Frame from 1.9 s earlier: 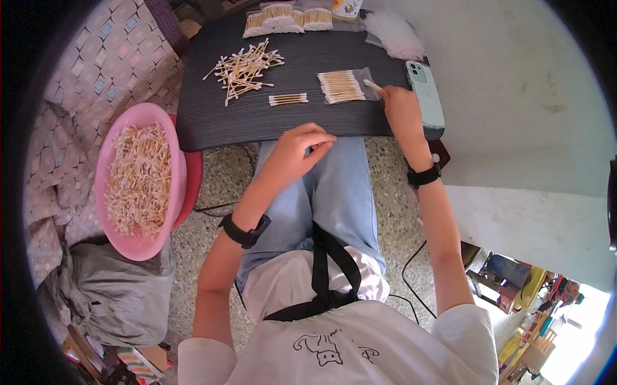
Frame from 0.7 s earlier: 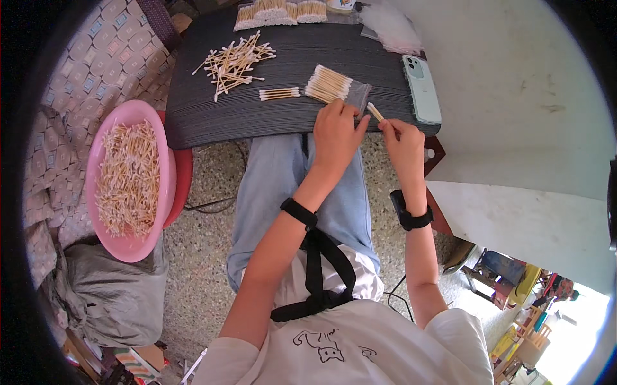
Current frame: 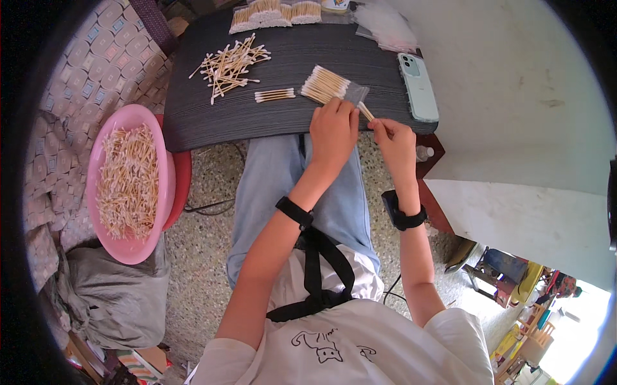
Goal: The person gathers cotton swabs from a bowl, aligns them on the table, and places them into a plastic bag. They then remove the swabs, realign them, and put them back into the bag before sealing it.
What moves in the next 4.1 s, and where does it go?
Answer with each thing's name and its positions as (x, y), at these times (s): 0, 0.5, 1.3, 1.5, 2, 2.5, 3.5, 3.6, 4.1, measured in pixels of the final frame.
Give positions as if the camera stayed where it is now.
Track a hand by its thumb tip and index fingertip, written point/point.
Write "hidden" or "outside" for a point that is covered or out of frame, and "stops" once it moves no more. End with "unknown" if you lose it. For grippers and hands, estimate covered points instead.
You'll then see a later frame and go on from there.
small bunch of cotton swabs: (367, 113) (371, 113) (360, 116) (358, 110) (351, 107) (344, 103) hidden hidden hidden
left hand: (357, 111)/(352, 112) (357, 110)/(350, 114) (357, 112)/(350, 111) (356, 118)/(354, 111) (327, 114)/(330, 89) (328, 115)/(336, 88) (327, 118)/(336, 92) stops
right hand: (376, 123)/(371, 124) (379, 123)/(373, 124) (370, 118)/(366, 126) (366, 117)/(360, 126) (360, 113)/(354, 124) (349, 106)/(348, 112) (345, 106)/(344, 100) (346, 106)/(345, 100) (349, 106)/(350, 101)

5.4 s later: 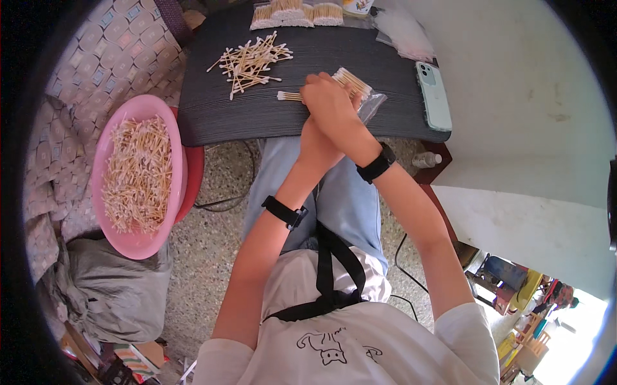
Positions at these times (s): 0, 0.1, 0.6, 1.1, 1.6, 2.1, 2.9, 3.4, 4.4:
clear plastic bag of cotton swabs: (358, 93) (355, 94) (341, 86) (348, 92) stops
small bunch of cotton swabs: (294, 96) (293, 98) (324, 76) (382, 122) (368, 119) (364, 111) (355, 108) (356, 109) hidden
left hand: (351, 120)/(358, 91) (353, 123)/(357, 92) (354, 125)/(348, 99) (363, 118)/(357, 112) (364, 118)/(360, 113) (363, 121)/(363, 102) (333, 117)/(345, 93) stops
right hand: (308, 101)/(307, 98) (310, 102)/(307, 99) (335, 95)/(331, 85) (389, 131)/(381, 132) (375, 127)/(366, 130) (368, 114)/(362, 122) (361, 112)/(361, 114) (363, 117)/(366, 112) (359, 112)/(361, 108)

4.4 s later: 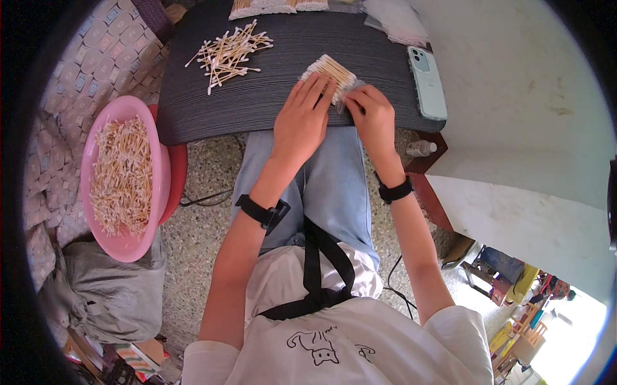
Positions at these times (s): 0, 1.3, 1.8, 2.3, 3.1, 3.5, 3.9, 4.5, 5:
clear plastic bag of cotton swabs: (335, 81) (346, 89) (329, 103) (323, 113) (317, 115) (325, 108) (336, 85) (343, 87) (343, 87)
left hand: (321, 108)/(332, 81) (339, 103)/(342, 75) (307, 86)/(306, 83) (305, 91)/(308, 95) (302, 94)/(305, 99) (314, 88)/(307, 91) (273, 77)/(269, 66) (243, 78)/(236, 54) (248, 81)/(251, 61)
right hand: (347, 100)/(349, 96) (369, 79)/(367, 76) (364, 80)/(351, 75) (337, 86)/(332, 88) (326, 97)/(324, 100) (330, 94)/(337, 96) (345, 67)/(355, 53) (244, 66)/(239, 45) (267, 85)/(256, 62)

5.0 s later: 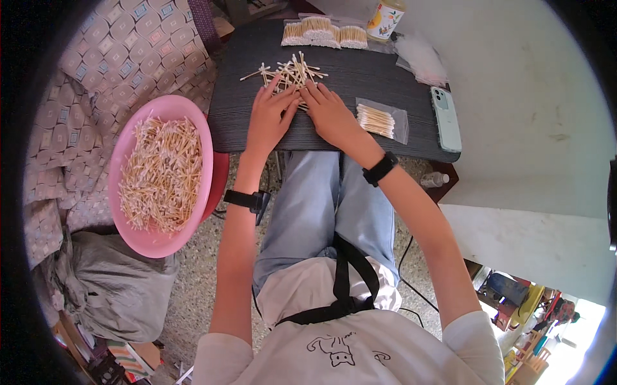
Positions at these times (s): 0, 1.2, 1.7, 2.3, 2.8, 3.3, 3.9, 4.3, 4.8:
handful of cotton swabs: hidden (308, 112) (315, 115) (314, 118) (308, 113) (318, 115) (331, 115) stops
left hand: (293, 106)/(297, 88) (279, 97)/(283, 83) (301, 125)/(312, 106) (309, 109)/(314, 98) (289, 113)/(299, 98) (310, 116)/(315, 94) (322, 123)/(327, 105) (332, 117)/(335, 102) (320, 124)/(333, 108)
right hand: (309, 111)/(301, 89) (332, 125)/(322, 113) (324, 125)/(326, 98) (308, 130)/(316, 101) (318, 125)/(313, 104) (326, 127)/(322, 101) (340, 124)/(334, 104) (336, 123)/(330, 96) (356, 126)/(352, 119)

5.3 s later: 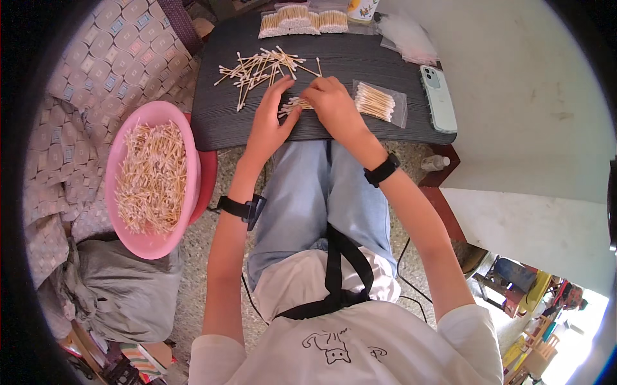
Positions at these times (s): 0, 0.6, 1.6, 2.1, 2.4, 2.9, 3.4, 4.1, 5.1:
handful of cotton swabs: (302, 105) (309, 104) (309, 107) (309, 109) (309, 105) (308, 107) (309, 104) (308, 105) (316, 112)
left hand: (299, 105)/(292, 77) (303, 104)/(306, 93) (296, 86)/(303, 81) (306, 113)/(310, 95) (302, 113)/(307, 95) (306, 118)/(306, 93) (308, 125)/(306, 96) (307, 120)/(305, 93) (311, 132)/(311, 100)
right hand: (313, 104)/(303, 95) (319, 106)/(312, 97) (312, 95)/(309, 80) (320, 115)/(311, 103) (324, 115)/(311, 99) (322, 114)/(310, 93) (320, 123)/(312, 97) (317, 115)/(309, 92) (319, 131)/(319, 102)

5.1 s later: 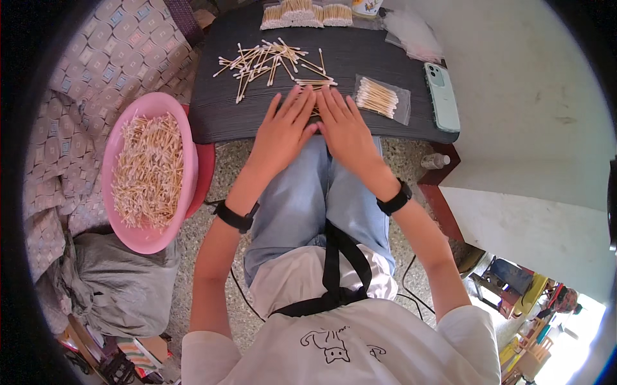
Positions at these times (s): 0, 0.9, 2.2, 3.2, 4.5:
left hand: (310, 126)/(311, 93) (305, 111)/(310, 93) (295, 125)/(307, 104) (304, 127)/(304, 96) (299, 116)/(300, 94)
right hand: (319, 125)/(319, 95) (327, 120)/(327, 103) (321, 128)/(313, 102) (312, 124)/(311, 96) (329, 109)/(325, 97)

